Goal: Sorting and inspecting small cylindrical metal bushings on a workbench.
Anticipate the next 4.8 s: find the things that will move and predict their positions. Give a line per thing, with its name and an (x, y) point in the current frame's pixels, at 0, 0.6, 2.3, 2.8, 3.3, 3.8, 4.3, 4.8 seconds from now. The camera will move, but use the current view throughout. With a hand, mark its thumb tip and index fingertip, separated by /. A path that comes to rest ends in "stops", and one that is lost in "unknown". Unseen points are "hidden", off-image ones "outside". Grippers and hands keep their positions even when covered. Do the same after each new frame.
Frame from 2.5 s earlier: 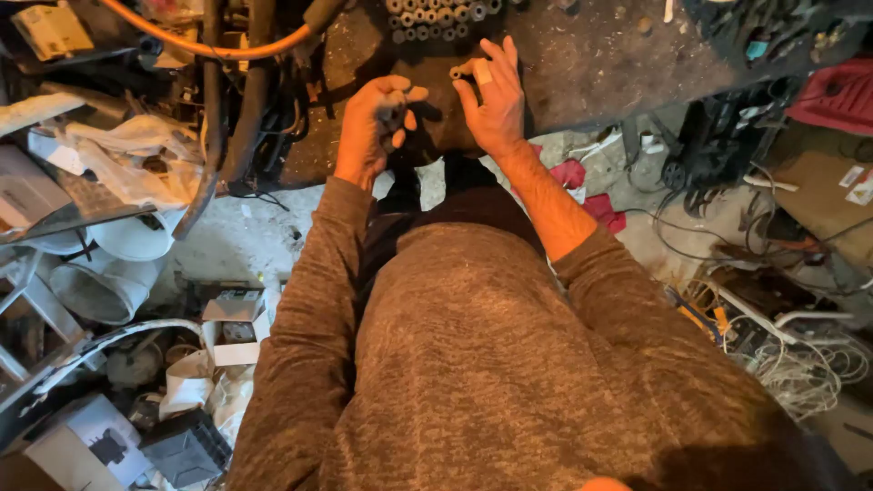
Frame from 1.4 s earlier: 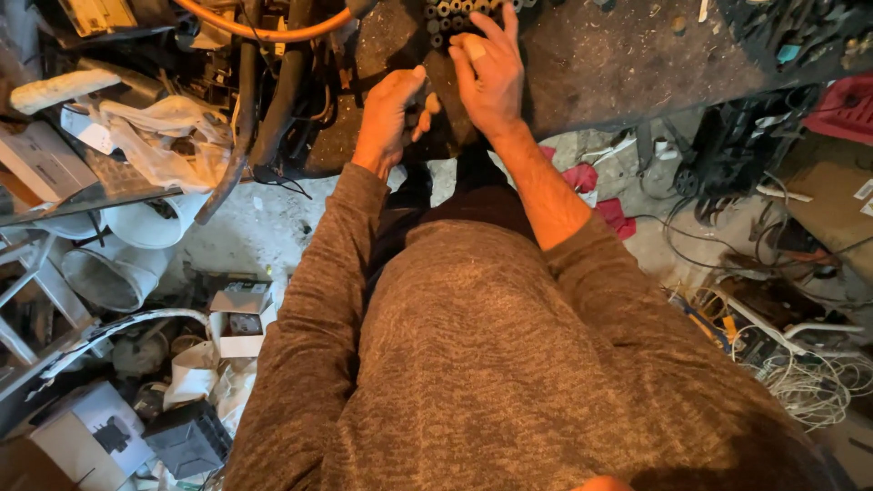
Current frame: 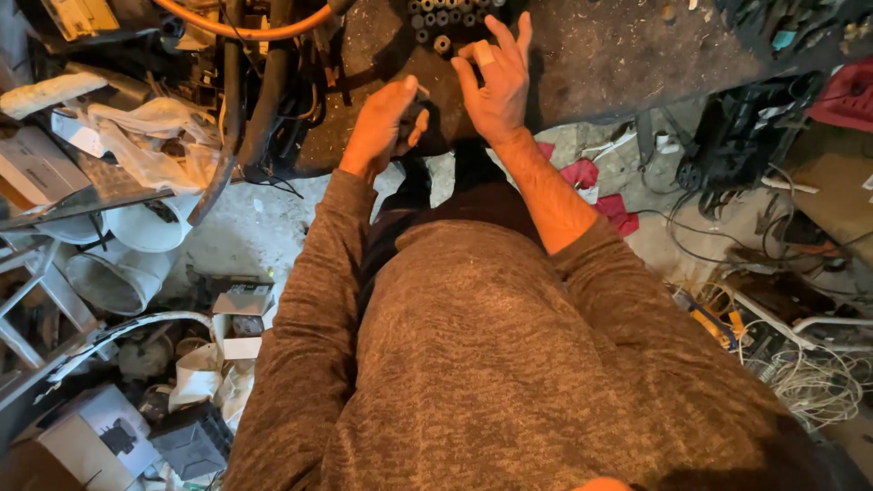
handful of metal bushings: (408, 120) (408, 121) (407, 99) (416, 92) (408, 98) (418, 135) (432, 131) (428, 133)
wide metal bushing: hidden hidden hidden (425, 54) (446, 69) (514, 25) (510, 27) (501, 38)
left hand: (409, 78)/(423, 95) (411, 76)/(411, 95) (407, 60)/(415, 68) (424, 50)/(429, 66) (404, 42)/(432, 66) (422, 112)/(429, 104) (440, 98)/(440, 111) (434, 99)/(434, 112)
right hand: (459, 57)/(469, 52) (444, 40)/(451, 38) unknown

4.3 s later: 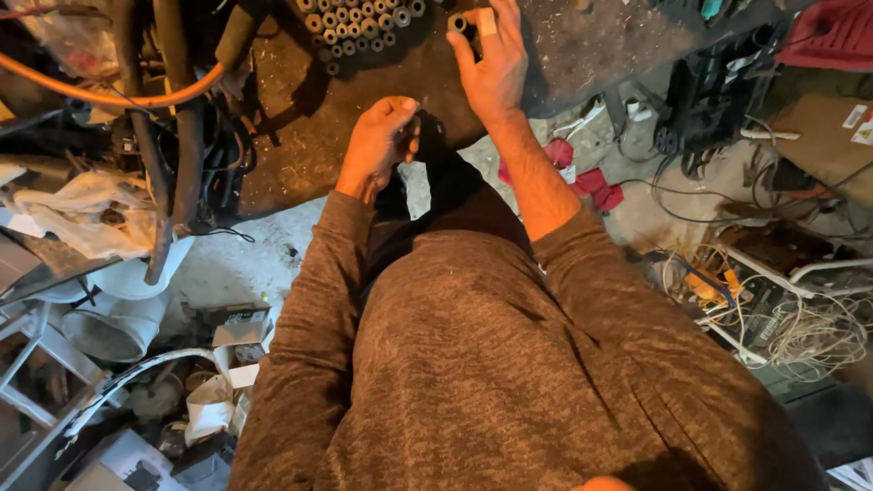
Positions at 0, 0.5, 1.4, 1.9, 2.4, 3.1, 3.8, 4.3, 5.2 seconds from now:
rusty metal bushing: hidden hidden hidden (416, 101) (424, 107) (435, 44) hidden hidden hidden
rusty metal bushing: hidden hidden hidden hidden hidden (413, 125) (410, 117) (429, 104) outside
left hand: (408, 102)/(411, 116) (403, 104)/(406, 117) (386, 96)/(401, 112) (403, 95)/(419, 86) (411, 100)/(424, 100) (409, 119)/(414, 108) (413, 113)/(408, 86) (416, 128)/(403, 84) (424, 99)/(377, 39)
right hand: (453, 38)/(472, 21) (449, 47)/(465, 35) (467, 24)/(486, 4) (429, 111)/(432, 87) (426, 113)/(422, 89) (438, 59)/(455, 62) (443, 79)/(456, 73) (425, 89)/(434, 77) (416, 44)/(436, 53)

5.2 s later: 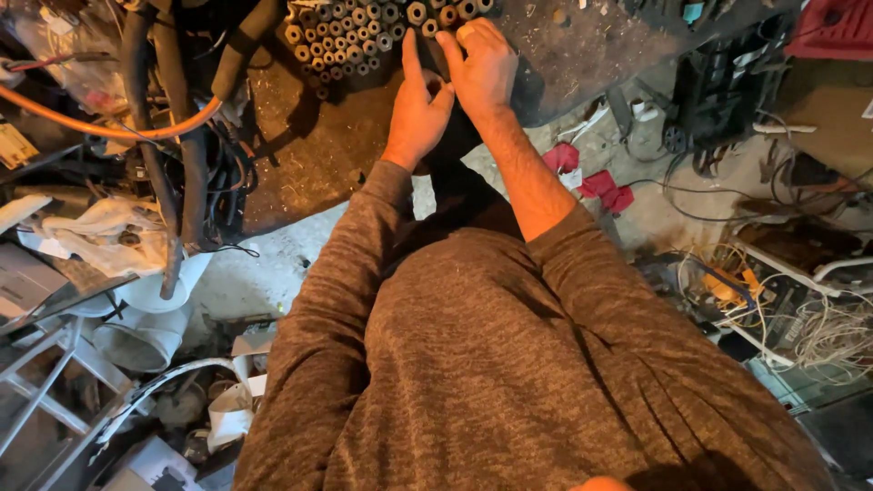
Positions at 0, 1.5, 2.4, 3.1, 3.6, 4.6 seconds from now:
large handful of metal bushings: hidden hidden hidden outside (384, 97) (368, 114)
left hand: (448, 91)/(404, 32) outside outside outside (369, 72)/(395, 68) (361, 82)/(385, 82)
right hand: (442, 35)/(461, 44) (471, 88)/(478, 80) (442, 61)/(459, 62) (456, 1)/outside outside outside

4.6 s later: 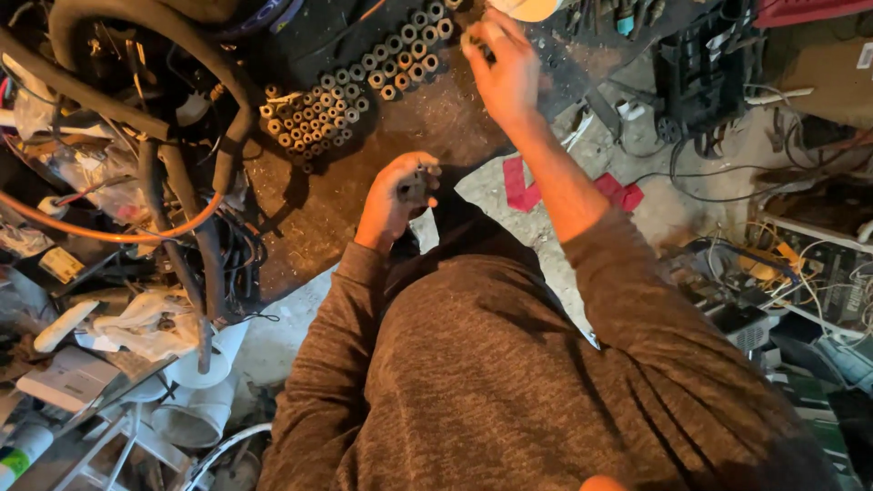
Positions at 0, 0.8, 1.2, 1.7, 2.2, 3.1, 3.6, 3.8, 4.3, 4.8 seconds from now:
large handful of metal bushings: (412, 188) (413, 205) (411, 212) (413, 218) (414, 223) (422, 221) (421, 227) (422, 224) (421, 224) (428, 199)
small metal bushing: (473, 40) (432, 150) (442, 129) hidden hidden hidden hidden hidden hidden hidden
rusty metal bushing: hidden hidden hidden hidden hidden (548, 90) (538, 92) (481, 115) (483, 99) hidden
left hand: (410, 162)/(430, 163) (410, 177)/(431, 181) (410, 186)/(429, 188) (411, 195)/(431, 191) (417, 200)/(435, 193) (425, 201)/(442, 195) (424, 205)/(440, 201) (424, 205)/(441, 202) (424, 206)/(439, 203) (427, 187)/(453, 162)
right hand: (468, 50)/(476, 36) (433, 154)/(438, 146) (447, 135)/(454, 133) (447, 127)/(455, 126) (571, 58)/(590, 56) (551, 97)/(570, 82) (531, 97)/(548, 93) (483, 120)/(497, 113) (478, 100)/(489, 97) (473, 170)/(479, 160)

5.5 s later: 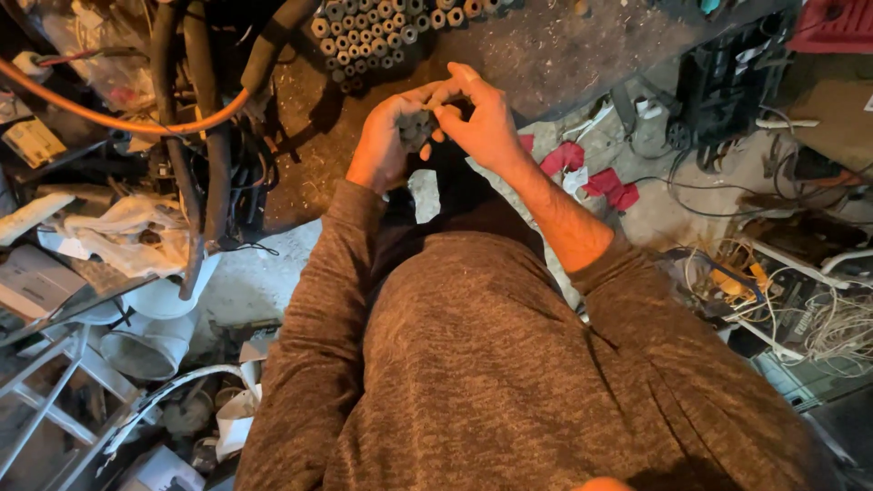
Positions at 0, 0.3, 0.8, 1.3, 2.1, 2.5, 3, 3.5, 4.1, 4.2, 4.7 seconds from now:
large handful of metal bushings: (415, 128) (419, 125) (411, 147) (418, 144) (412, 147) (424, 132) (419, 135) (406, 134) (408, 155) (408, 155) (407, 146)
small metal bushing: (432, 108) (438, 97) (434, 79) (429, 63) hidden hidden hidden hidden hidden hidden hidden
metal bushing: hidden hidden hidden hidden hidden (420, 127) (415, 153) (445, 123) (465, 91) (470, 80) (460, 97)
left hand: (414, 101)/(449, 88) (425, 88)/(433, 100) (409, 122)/(431, 115) (418, 117)/(425, 119) (416, 114)/(425, 118) (422, 90)/(435, 107) (420, 90)/(434, 109) (406, 98)/(421, 110) (416, 123)/(420, 118) (416, 124)/(421, 118) (415, 120)/(421, 108)
right hand: (442, 108)/(448, 64) (444, 108)/(452, 69) (437, 86)/(441, 73) (427, 73)/(442, 64) (436, 59)/(451, 62) (441, 112)/(442, 87) (441, 110)/(440, 80) (449, 93)/(454, 72) (451, 64)/(461, 47) (456, 53)/(469, 36) (449, 46)/(458, 46)

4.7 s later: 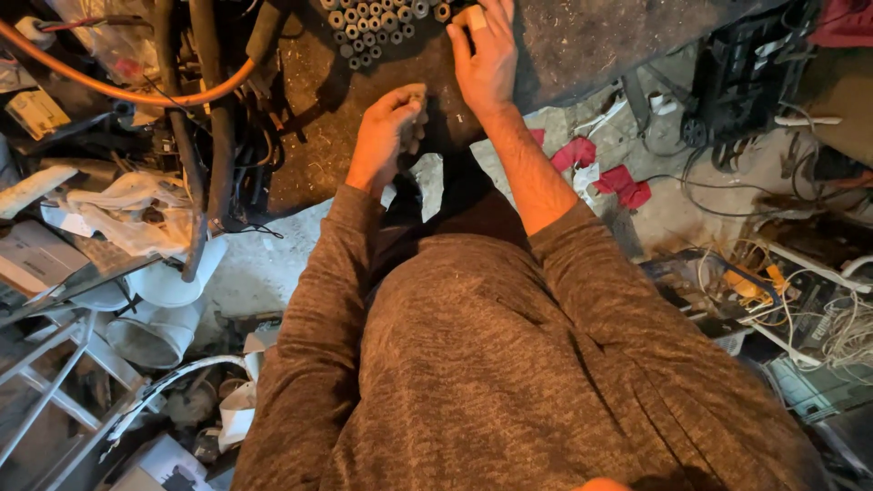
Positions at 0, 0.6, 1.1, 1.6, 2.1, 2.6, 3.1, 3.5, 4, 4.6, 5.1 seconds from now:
large handful of metal bushings: (411, 130) (428, 106) (416, 138) (418, 133) (422, 124) (432, 133) (413, 141) (411, 143) (386, 110) (369, 99) (360, 68)
wide metal bushing: hidden (454, 68) (491, 31) (493, 22) (497, 42) stops
small metal bushing: hidden hidden hidden hidden hidden (449, 95) (430, 67) (427, 50) (397, 10) hidden hidden
gray metal bushing: hidden hidden hidden hidden hidden hidden hidden hidden hidden (379, 65) (373, 36)
left hand: (418, 102)/(425, 90) (439, 90)/(435, 74) (420, 114)/(428, 101) (420, 111)/(432, 98) (417, 84)/(442, 89) (437, 89)/(450, 104) (412, 100)/(429, 115) (412, 117)/(427, 112) (396, 77)/(396, 83) (352, 48)/(391, 59) (348, 27)/(377, 37)
right hand: (452, 24)/(462, 23) (452, 86)/(453, 56) (467, 53)/(480, 32) (459, 43)/(479, 23) (465, 68)/(476, 48) (453, 108)/(457, 88) (429, 79)/(443, 62) (435, 59)/(442, 51) (415, 47)/(417, 32) (381, 81)/(372, 60) (375, 56)/(370, 20)

